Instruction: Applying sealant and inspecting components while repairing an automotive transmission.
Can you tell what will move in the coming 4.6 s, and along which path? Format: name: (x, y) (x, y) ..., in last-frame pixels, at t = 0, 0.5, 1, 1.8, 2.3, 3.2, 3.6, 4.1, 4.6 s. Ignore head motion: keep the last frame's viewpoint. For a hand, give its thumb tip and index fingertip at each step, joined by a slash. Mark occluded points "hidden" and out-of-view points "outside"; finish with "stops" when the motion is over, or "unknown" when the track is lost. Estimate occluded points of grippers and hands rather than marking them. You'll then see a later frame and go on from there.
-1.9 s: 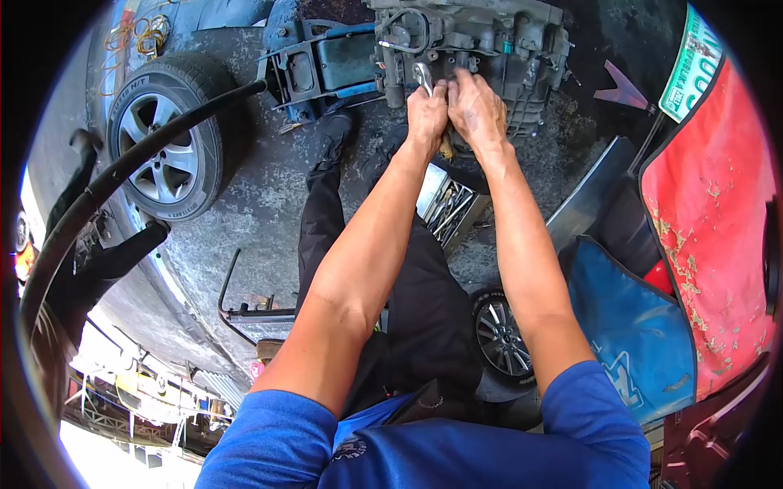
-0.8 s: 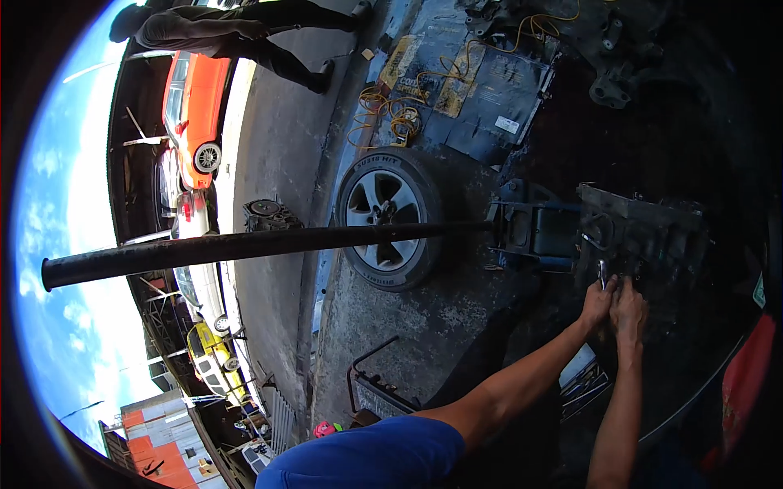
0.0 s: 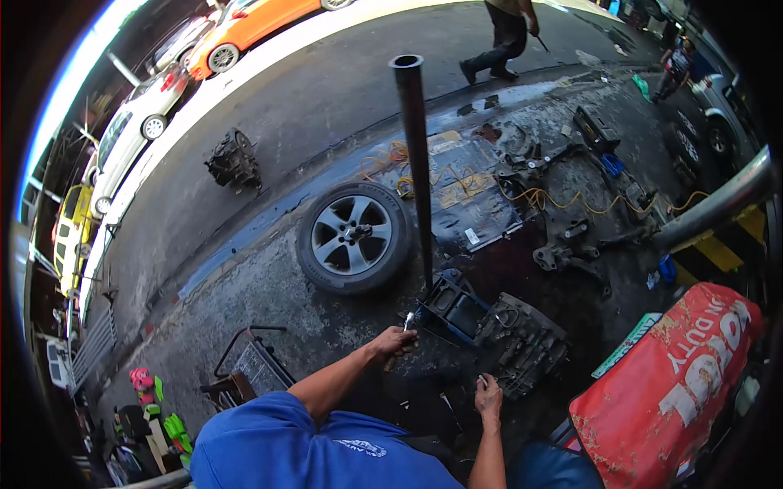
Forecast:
ratchet wrench with yellow-brown handle: (401, 336) (289, 343) (248, 391) (191, 342) (153, 276) (130, 214) (151, 160) (174, 137) (214, 173)
deep metal socket: (483, 380) hidden hidden (275, 238) (241, 200) (193, 183) (182, 153) (172, 159) (207, 188)
left hand: (416, 330)/(417, 340) (297, 330)/(303, 332) (229, 380)/(248, 379) (180, 337)/(191, 339) (183, 303)/(188, 310) (133, 207)/(133, 213) (156, 153)/(155, 160) (176, 135)/(176, 140) (213, 173)/(213, 176)
right hand: (481, 378)/(484, 373) (454, 368)/(456, 367) (408, 299)/(412, 298) (283, 240)/(291, 242) (250, 203)/(254, 204) (197, 189)/(200, 190) (184, 158)/(186, 160) (173, 162)/(172, 166) (207, 189)/(207, 192)

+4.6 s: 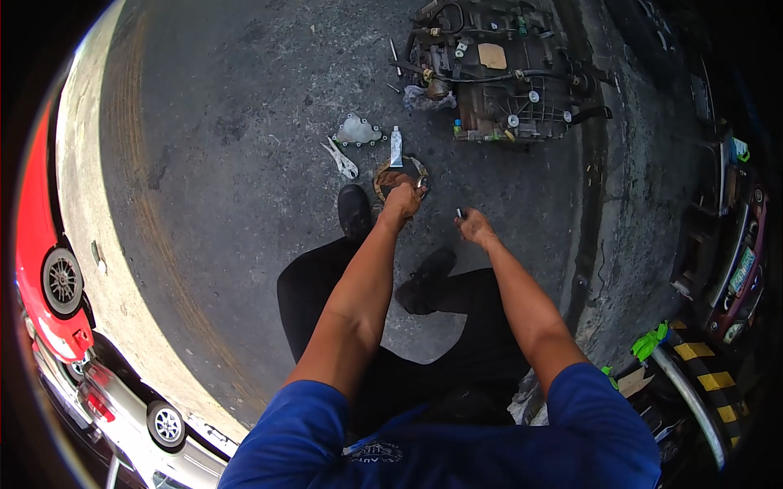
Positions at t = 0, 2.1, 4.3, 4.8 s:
deep metal socket: (460, 214) (422, 172) stops

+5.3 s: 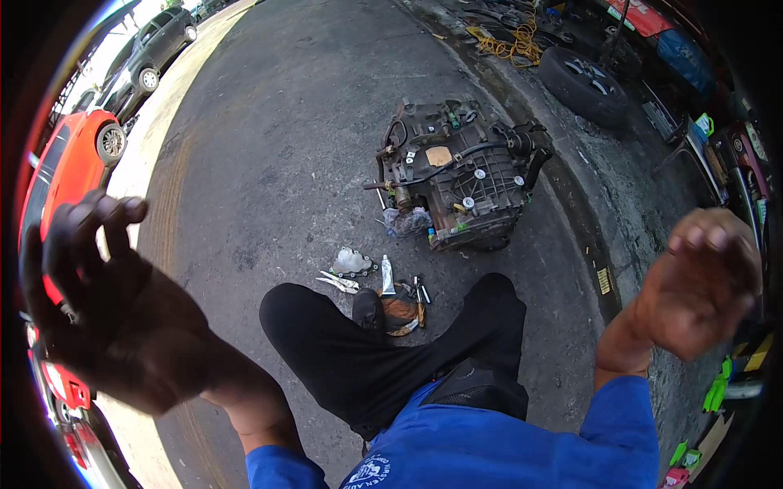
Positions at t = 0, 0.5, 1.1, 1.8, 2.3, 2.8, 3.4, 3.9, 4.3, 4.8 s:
brown cardboard piece: (438, 155) (438, 155) (438, 155) (438, 155) (438, 155) (438, 155) (438, 155) (446, 154) (445, 148) (422, 117)
left hand: (56, 361)/(49, 242) (414, 177)/(412, 174) (424, 174)/(427, 167) (437, 174)/(437, 168) (436, 175)/(435, 171) (437, 173)/(436, 167) (431, 162)/(427, 161) (438, 164)/(435, 163) (434, 160)/(427, 160) (391, 143)/(389, 147)
right hand: (738, 313)/(739, 239) (553, 175)/(564, 175) (528, 174)/(545, 177) stops

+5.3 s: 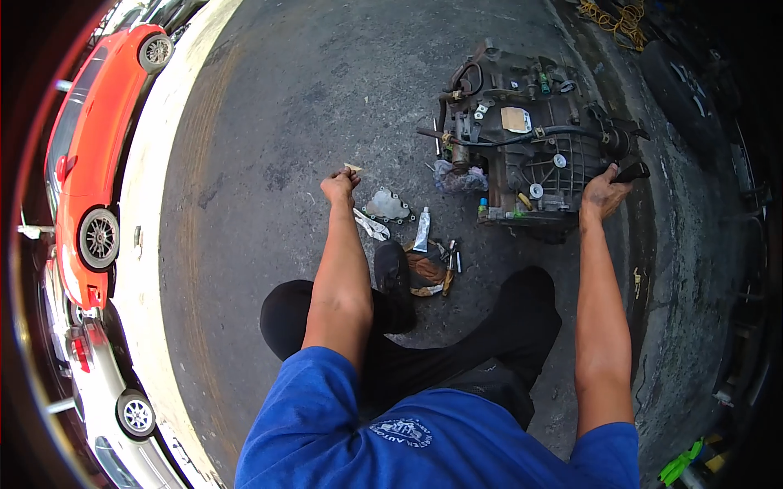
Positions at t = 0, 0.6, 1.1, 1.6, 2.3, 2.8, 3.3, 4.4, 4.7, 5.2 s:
brown cardboard piece: (354, 167) (278, 221) stops
left hand: (346, 164)/(346, 168) (355, 167)/(338, 163) (488, 114)/(482, 104) (502, 116)/(494, 108) (507, 112)/(498, 109) (504, 112)/(494, 108) (508, 116)/(496, 104) (509, 120)/(500, 109) (510, 109)/(500, 98) (505, 114)/(498, 109)

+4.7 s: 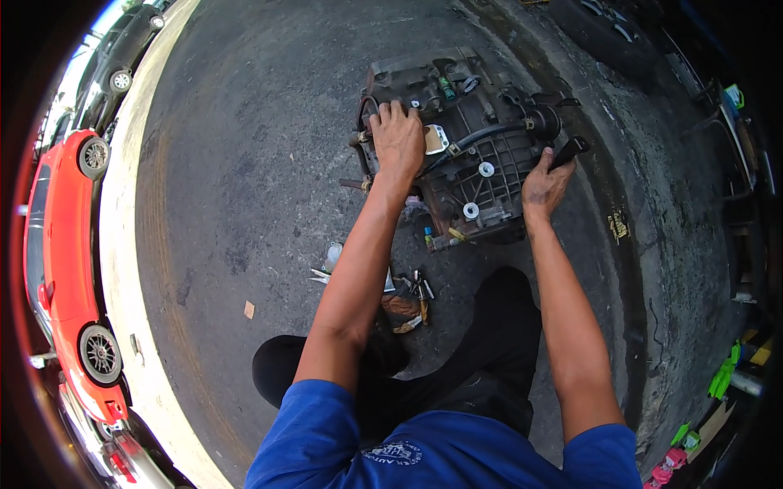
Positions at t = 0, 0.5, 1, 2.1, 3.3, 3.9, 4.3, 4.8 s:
tan cardboard piece with white back: (433, 139) (431, 138) (436, 147) (170, 240) (281, 360) (281, 360) hidden hidden
left hand: (423, 128)/(409, 120) (420, 134)/(412, 131) (429, 144)/(427, 137) (170, 240)/(167, 240) (238, 251)/(212, 234) (286, 234)/(263, 222) (317, 235)/(300, 216) (342, 220)/(328, 202)
right hand: (549, 148)/(566, 153) (548, 148)/(564, 154) (550, 150)/(567, 155) (541, 149)/(560, 154) (439, 289)/(442, 293) (422, 299)/(417, 298) (433, 273)/(426, 269) (508, 204)/(505, 197)

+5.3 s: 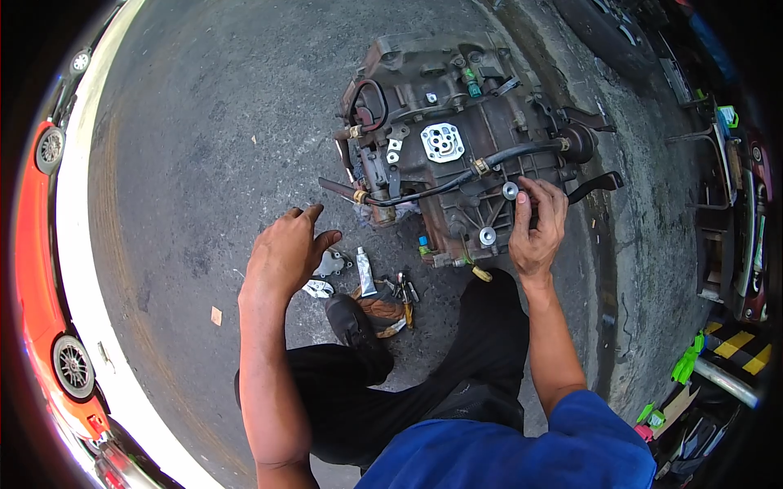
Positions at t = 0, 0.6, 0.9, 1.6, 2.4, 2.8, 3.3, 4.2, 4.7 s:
left hand: (337, 234)/(316, 209) (338, 235)/(318, 210) (340, 235)/(320, 210) (349, 235)/(329, 209) (355, 242)/(335, 213) (366, 251)/(348, 217) (368, 243)/(350, 209) (391, 311)/(387, 305) (384, 313)/(382, 308)

